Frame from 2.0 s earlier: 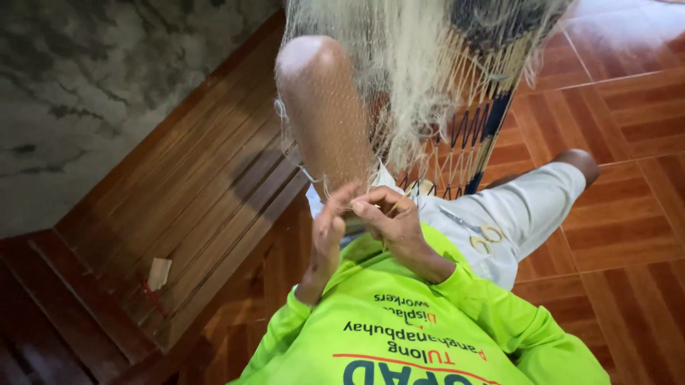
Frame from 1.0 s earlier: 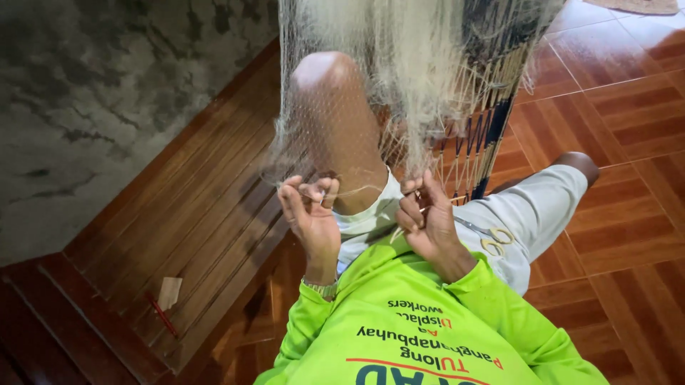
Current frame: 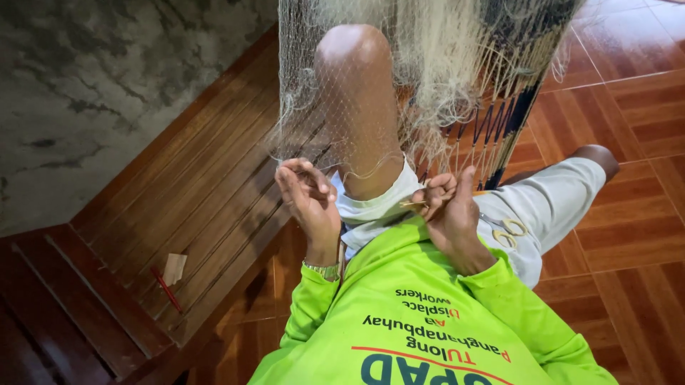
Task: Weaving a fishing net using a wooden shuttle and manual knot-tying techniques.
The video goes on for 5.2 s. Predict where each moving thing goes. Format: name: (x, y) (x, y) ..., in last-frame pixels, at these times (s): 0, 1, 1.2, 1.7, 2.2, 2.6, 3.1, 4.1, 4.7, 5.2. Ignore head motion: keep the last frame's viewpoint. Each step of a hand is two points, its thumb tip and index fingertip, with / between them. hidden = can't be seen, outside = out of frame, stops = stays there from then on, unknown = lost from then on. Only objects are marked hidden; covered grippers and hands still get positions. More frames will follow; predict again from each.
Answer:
white nylon fishing net: (380, 70) (372, 82) (369, 83) (375, 82) (378, 78) (384, 68) (397, 53) (420, 59) (407, 59) (408, 62)
wooden netting shuttle: (417, 203) (431, 200) (432, 198) (432, 193) (424, 207) hidden hidden (541, 198) (531, 190) (537, 194)
left hand: (284, 172)/(298, 165) (265, 174)/(281, 163) (262, 171)/(276, 162) (264, 169)/(279, 161) (267, 169)/(282, 160) (274, 173)/(289, 166) (297, 172)/(313, 167) (311, 176)/(313, 159) (274, 146)/(281, 143) (308, 146)/(306, 139)
right hand: (477, 170)/(435, 183) (438, 199)/(427, 198) (439, 204)/(423, 195) (438, 198)/(436, 197) (427, 207)/(441, 224) (475, 182)/(462, 208) (410, 182)/(381, 191) (527, 175)/(510, 174) (518, 168)/(502, 167) (521, 172)/(506, 170)

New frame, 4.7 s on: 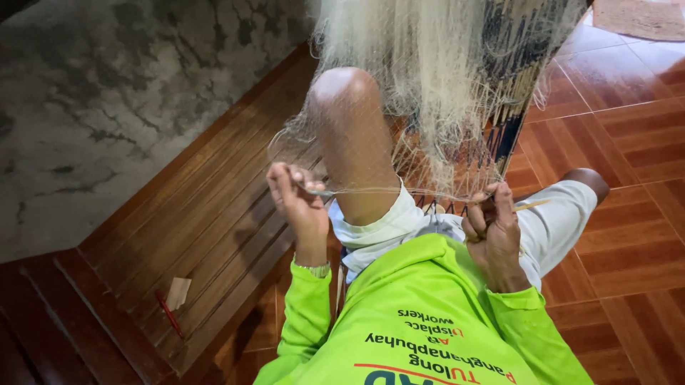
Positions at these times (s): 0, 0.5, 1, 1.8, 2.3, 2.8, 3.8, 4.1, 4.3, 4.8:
white nylon fishing net: (398, 91) (400, 93) (412, 91) (394, 103) (384, 99) (395, 99) (398, 96) stops
wooden netting shuttle: (520, 207) (526, 211) (529, 221) (506, 211) (493, 204) (502, 210) (507, 209) (510, 210) (521, 210) (527, 208)
left hand: (278, 168)/(285, 166) (310, 169)/(308, 163) (393, 195)/(414, 167) (302, 181)/(314, 169) (275, 168)/(286, 157) (290, 180)/(303, 164) (355, 213)/(356, 224) (404, 233)/(403, 240) (412, 237)/(414, 240) (386, 219)/(397, 189)
right hand: (506, 187)/(492, 187) (509, 191)/(496, 189) (504, 197)/(492, 198) (477, 194)/(455, 193) (465, 187)/(459, 181) (476, 189)/(469, 183) (484, 187)/(473, 183) (487, 189)/(477, 185) (498, 186)/(488, 181) (501, 184)/(491, 180)

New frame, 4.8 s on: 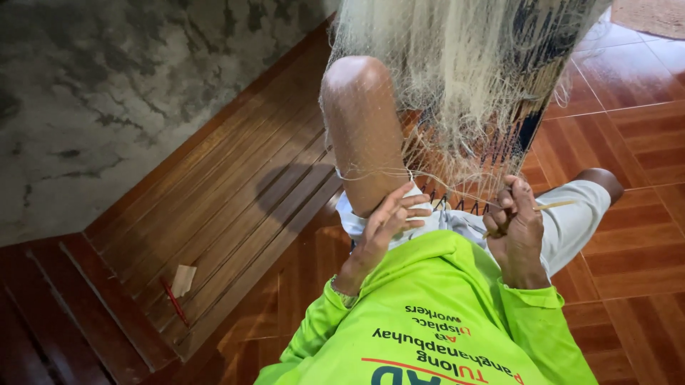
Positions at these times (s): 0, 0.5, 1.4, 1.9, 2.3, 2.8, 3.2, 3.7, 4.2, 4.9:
white nylon fishing net: (420, 83) (420, 86) (411, 94) (402, 101) (407, 103) (407, 105) (408, 88) (410, 84) (411, 84) (416, 87)
wooden netting shuttle: (546, 206) (529, 212) (499, 221) (392, 234) (394, 229) (400, 252) (390, 257) (378, 266) (374, 270) (376, 273)
scissors with pale yellow handles: (532, 236) (532, 236) (532, 236) (532, 236) (532, 236) (501, 238) (505, 247) (473, 248) (406, 235) (407, 229)
left hand: (402, 212)/(413, 182) (319, 183)/(329, 182) (338, 203)/(346, 208) (356, 212)/(375, 198) (383, 210)/(402, 202) (379, 218)/(391, 215) (374, 221)/(390, 217) (364, 225)/(381, 221) (360, 227)/(378, 222) (364, 230)/(382, 226)
right hand: (519, 181)/(509, 177) (521, 172)/(511, 168) (508, 221)/(476, 229) (405, 240)/(396, 229) (398, 236)/(399, 228) (516, 260)/(517, 246) (514, 260)/(515, 247) (485, 265)/(468, 234) (441, 251)/(409, 239) (435, 246)/(406, 237)

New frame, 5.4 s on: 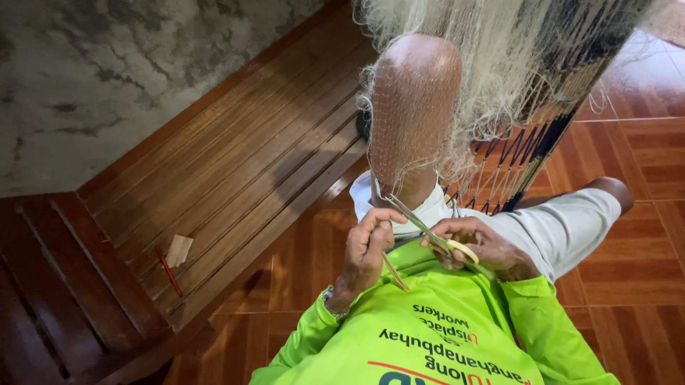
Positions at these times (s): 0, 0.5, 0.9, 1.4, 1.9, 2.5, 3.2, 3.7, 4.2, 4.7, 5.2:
white nylon fishing net: (456, 77) (453, 79) (450, 85) (458, 83) (458, 83) (460, 83) (461, 97) (441, 95) (433, 91) (444, 94) (449, 92)
wooden netting shuttle: (392, 268) (392, 272) (390, 272) (381, 258) (435, 210) (496, 157) (540, 193) (538, 202) (557, 206) (576, 217) (594, 224)
left hand: (385, 224)/(403, 222) (386, 226)/(405, 223) (382, 227)/(401, 225) (350, 212)/(368, 206) (446, 218)/(462, 208) (433, 209)/(447, 184) (350, 174)/(362, 157) (322, 161)/(339, 149) (277, 144)/(295, 131) (285, 142)/(299, 133) (291, 138)/(307, 138)
right hand: (456, 254)/(426, 242) (451, 252)/(422, 241) (444, 253)/(421, 238) (427, 239)/(421, 225) (441, 245)/(430, 216) (462, 154)/(457, 167) (527, 196)/(517, 194) (517, 187)/(509, 180) (539, 198)/(530, 193) (560, 198)/(550, 178) (582, 201)/(570, 179)

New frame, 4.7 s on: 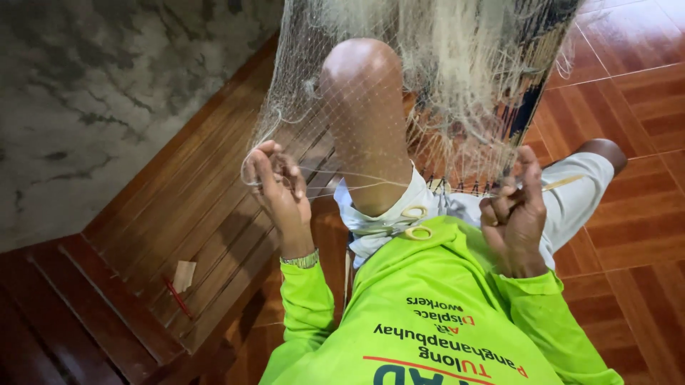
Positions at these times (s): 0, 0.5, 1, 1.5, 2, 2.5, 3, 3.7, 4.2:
white nylon fishing net: (396, 83) (399, 80) (396, 68) (413, 71) (415, 69) (406, 72) (388, 77) (400, 82) (406, 76)
wooden netting shuttle: (554, 185) (572, 189) (574, 187) (578, 191) (555, 199) (526, 203) (486, 190) (448, 131) (520, 134)
left hand: (252, 154)/(267, 143) (257, 149)/(274, 147) (244, 130)/(255, 124) (309, 96)/(313, 91) (306, 161)/(304, 149) (352, 171)/(365, 165) (286, 180)/(299, 171) (301, 178)/(314, 176) (309, 158)/(319, 162)
right hand: (536, 168)/(525, 149) (556, 167)/(543, 148) (553, 168)/(540, 149) (553, 174)/(533, 160) (519, 189)/(510, 173) (494, 195)/(484, 183) (448, 202)/(432, 203) (400, 155)/(408, 135) (479, 130)/(482, 132)

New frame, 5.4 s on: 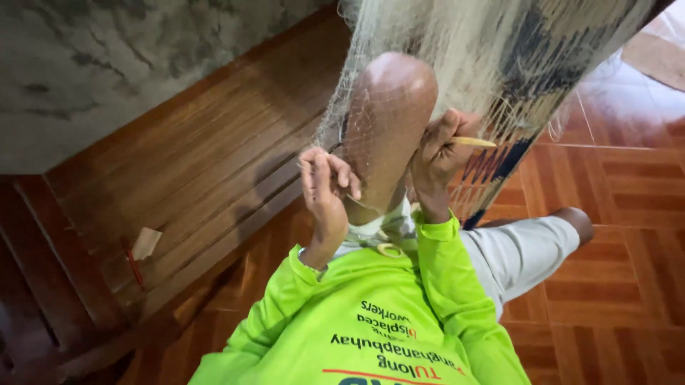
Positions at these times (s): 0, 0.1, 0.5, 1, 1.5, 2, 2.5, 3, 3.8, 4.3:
white nylon fishing net: (428, 75) (430, 79) (418, 83) (421, 87) (421, 95) (425, 101) (432, 91) (430, 98) (427, 89) (428, 89)
wooden netting shuttle: (469, 141) (470, 142) (471, 150) (467, 159) (483, 173) (470, 181) (462, 155) (447, 163) (414, 159) (412, 168)
left hand: (316, 159)/(325, 156) (316, 162)/(325, 158) (319, 165)/(330, 163) (322, 173)/(333, 170) (318, 173)/(329, 171) (351, 183)/(356, 185) (347, 171)/(355, 175) (346, 171)/(356, 179) (344, 174)/(352, 184) (344, 170)/(355, 176)
right hand: (448, 111)/(433, 129) (452, 114)/(436, 135) (457, 126)/(440, 144) (451, 135)/(437, 153) (467, 145)/(450, 162) (456, 153)/(438, 173) (448, 137)/(440, 156) (474, 174)/(466, 161) (444, 168)/(431, 159) (440, 171)/(429, 167)

